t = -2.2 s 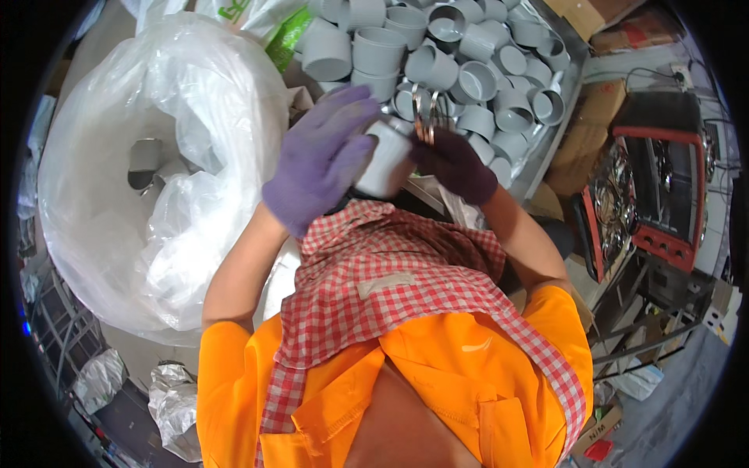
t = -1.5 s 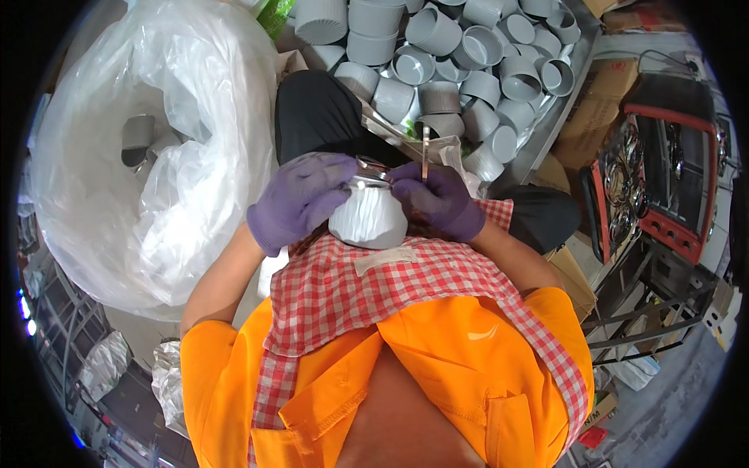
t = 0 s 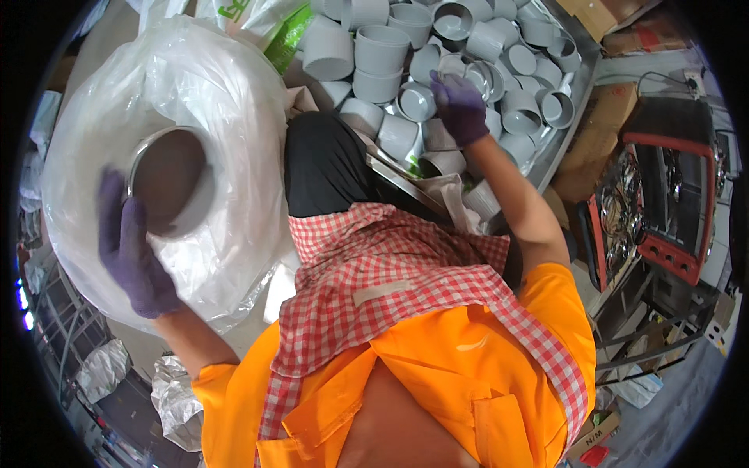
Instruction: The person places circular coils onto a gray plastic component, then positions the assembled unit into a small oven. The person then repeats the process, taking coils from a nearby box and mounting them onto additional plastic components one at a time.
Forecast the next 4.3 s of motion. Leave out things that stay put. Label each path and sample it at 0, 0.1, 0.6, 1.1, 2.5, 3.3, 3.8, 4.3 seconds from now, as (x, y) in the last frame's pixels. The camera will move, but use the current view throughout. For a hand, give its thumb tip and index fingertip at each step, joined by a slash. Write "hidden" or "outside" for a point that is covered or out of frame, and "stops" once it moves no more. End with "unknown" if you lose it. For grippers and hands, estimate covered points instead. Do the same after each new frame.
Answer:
gray plastic cup: (427, 64) (428, 65) (395, 156) (360, 262) (372, 291) (125, 180) hidden hidden
gray plastic cup: (380, 50) (380, 50) (380, 50) (380, 50) (380, 50) (375, 49) (388, 249) (394, 250)
bunch of shiny metal rings: (459, 75) (458, 57) (439, 129) (384, 210) (400, 213) (399, 33) (390, 220) (399, 222)
left hand: (134, 198)/(119, 169) (123, 210)/(90, 198) (376, 156)/(384, 124) (367, 243)/(376, 226) (343, 290)/(362, 269) (132, 200)/(101, 188) (363, 229)/(372, 215) (379, 229)/(382, 210)
right hand: (436, 92)/(431, 75) (436, 77)/(430, 65) (430, 157)/(425, 148) (398, 251)/(388, 241) (404, 267)/(384, 259) (372, 50)/(382, 40) (403, 238)/(396, 227) (419, 245)/(412, 235)

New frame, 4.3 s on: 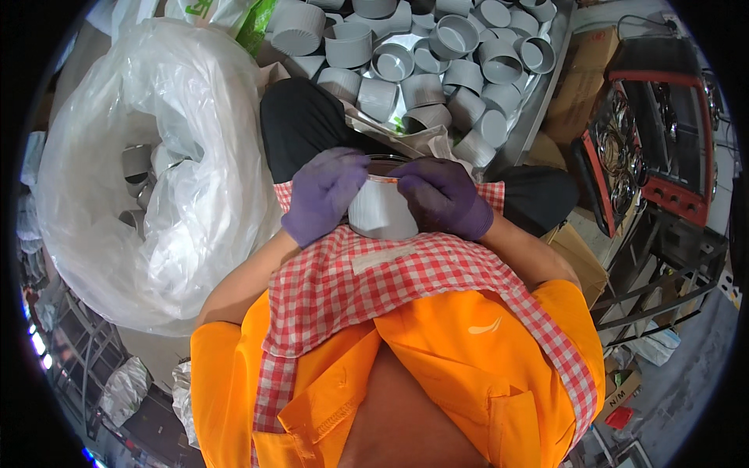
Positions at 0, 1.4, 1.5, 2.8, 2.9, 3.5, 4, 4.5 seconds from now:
gray plastic cup: (383, 202) (430, 185) (435, 176) hidden hidden hidden hidden hidden
bunch of shiny metal rings: (383, 170) (420, 184) (425, 174) hidden hidden hidden hidden hidden
bunch of shiny metal rings: hidden hidden hidden hidden hidden (682, 193) (635, 198) (628, 196)
left hand: (362, 179)/(365, 161) (425, 142)/(427, 135) (407, 126)/(407, 104) (279, 76)/(260, 73) (287, 72)/(267, 70) (283, 71)/(272, 70) unknown
right hand: (406, 190)/(398, 181) (436, 144)/(410, 116) (457, 124)/(440, 89) (662, 67)/(664, 68) (670, 78)/(673, 78) (665, 183)/(664, 179) (628, 171)/(631, 172) (634, 170)/(635, 172)

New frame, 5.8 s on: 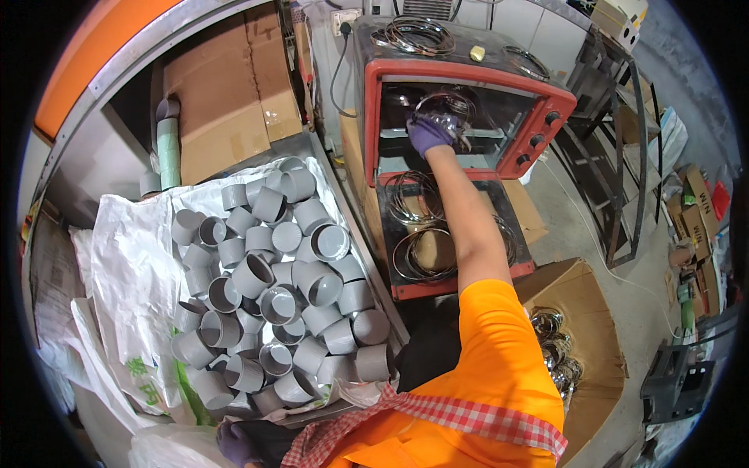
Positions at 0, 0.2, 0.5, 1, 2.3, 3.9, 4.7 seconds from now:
gray plastic cup: hidden hidden hidden hidden (292, 322) (360, 446) outside
bunch of shiny metal rings: (445, 124) (443, 117) (457, 141) (428, 134) (298, 292) (323, 430) (297, 330)
bunch of shiny metal rings: (445, 106) (448, 105) (453, 111) (426, 103) hidden hidden hidden
left hand: (231, 426)/(226, 425) (233, 426)/(226, 424) (233, 427)/(227, 424) (233, 429)/(226, 425) (245, 437)/(238, 431) outside/(310, 457) outside
right hand: (407, 115)/(421, 116) (408, 120)/(423, 121) (424, 133)/(430, 132) (400, 119)/(410, 121) (299, 314)/(300, 307) (322, 448)/(316, 445) (296, 342)/(297, 338)

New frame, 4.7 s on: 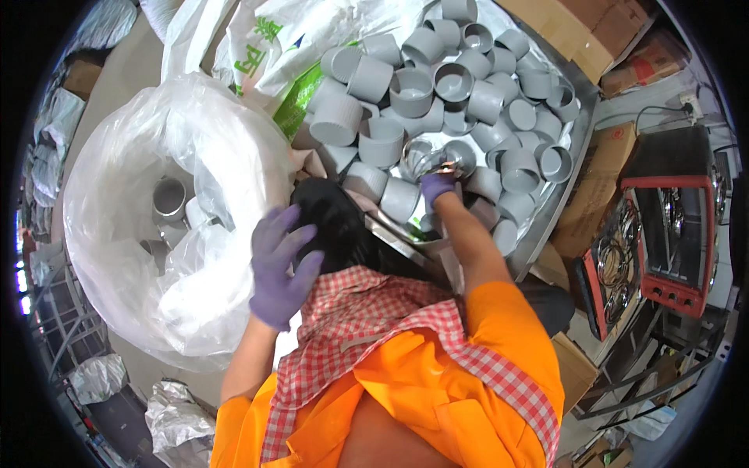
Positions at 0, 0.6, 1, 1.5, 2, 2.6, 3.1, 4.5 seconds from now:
gray plastic cup: (419, 159) (377, 318) (370, 328) (396, 312) (166, 192) hidden hidden hidden
gray plastic cup: (459, 158) (459, 158) (459, 158) (459, 158) (449, 156) (388, 300) (377, 316) (167, 217)
gray plastic cup: (441, 198) (441, 198) (441, 198) (441, 198) (441, 198) (441, 198) (441, 198) (424, 211)
bunch of shiny metal rings: (435, 164) (445, 248) (443, 281) (432, 253) (455, 162) (432, 235) (439, 269) (452, 178)
left hand: (310, 254)/(308, 229) (387, 265)/(395, 250) (356, 305)/(365, 289) (369, 282)/(391, 270) (166, 236)/(133, 208) (407, 256)/(418, 243) (362, 279)/(380, 273) (403, 234)/(422, 219)
right hand: (424, 169)/(425, 167) (416, 296)/(403, 286) (398, 307)/(388, 294) (422, 274)/(404, 267) (438, 166)/(444, 161) (422, 285)/(409, 267) (403, 301)/(393, 288) (448, 195)/(447, 186)

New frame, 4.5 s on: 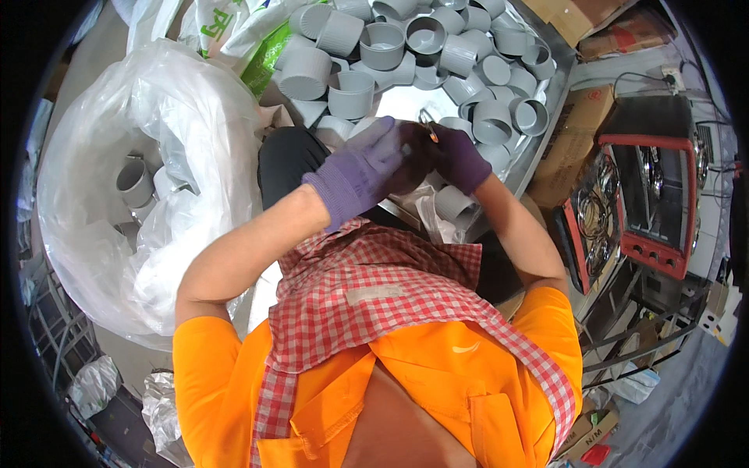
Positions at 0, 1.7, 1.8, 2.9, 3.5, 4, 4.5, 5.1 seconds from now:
gray plastic cup: (400, 158) (370, 249) (370, 250) (141, 152) stops
gray plastic cup: hidden (419, 134) (419, 134) (419, 125) (357, 259) (367, 247) (307, 211) (122, 213)
gray plastic cup: hidden (455, 134) (455, 134) (455, 134) (455, 134) (455, 134) (455, 134) (434, 109)
bunch of shiny metal rings: (428, 126) (415, 212) (416, 212) (430, 128) (392, 214) (433, 211) (432, 140) (437, 127)
left hand: (380, 180)/(399, 164) (356, 224)/(362, 208) (357, 225)/(367, 211) (179, 186)/(164, 154) (353, 245)/(365, 232) (353, 225)/(376, 218) (275, 175)/(286, 151) (312, 161)/(323, 130)
right hand: (425, 143)/(423, 135) (401, 243)/(390, 237) (402, 242)/(392, 232) (415, 136)/(417, 132) (388, 251)/(377, 240) (413, 224)/(399, 219) (414, 160)/(411, 156) (444, 124)/(437, 119)

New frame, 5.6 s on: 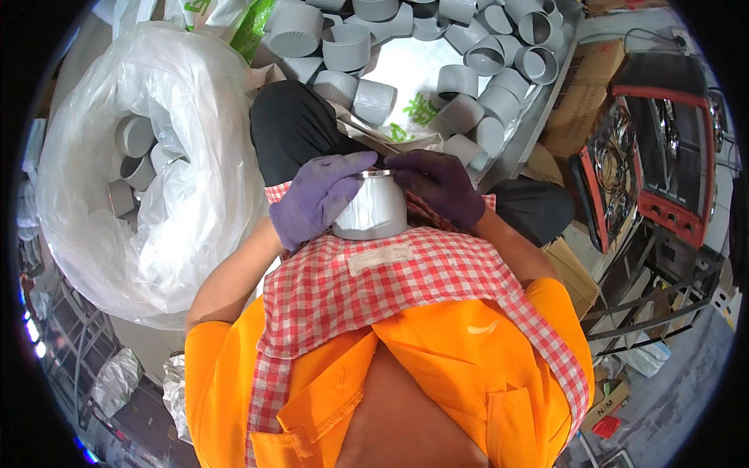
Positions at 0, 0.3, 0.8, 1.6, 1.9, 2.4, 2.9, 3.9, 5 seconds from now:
gray plastic cup: (370, 205) (365, 206) (392, 210) hidden hidden hidden hidden hidden hidden
gray plastic cup: (458, 82) (458, 82) (458, 82) (458, 82) (458, 82) (458, 82) (454, 77) (368, 215) (378, 207)
bunch of shiny metal rings: (374, 172) (365, 175) (389, 209) hidden hidden hidden hidden hidden hidden
bunch of shiny metal rings: hidden hidden hidden (672, 129) (672, 129) (619, 138) (463, 102) (439, 140) (473, 174)
left hand: (358, 187)/(372, 164) (339, 172)/(348, 156) (366, 170)/(386, 162) (117, 137)/(113, 125) (201, 81)/(198, 62) (331, 89)/(334, 69) (371, 151)/(377, 133) (385, 114)/(388, 95) (348, 184)/(376, 176)
right hand: (399, 181)/(391, 161) (391, 180)/(385, 181) (417, 170)/(398, 157) (652, 101)/(658, 117) (655, 112)/(663, 122) (621, 120)/(617, 109) (436, 96)/(443, 92) (403, 207)/(383, 203) (420, 184)/(405, 171)

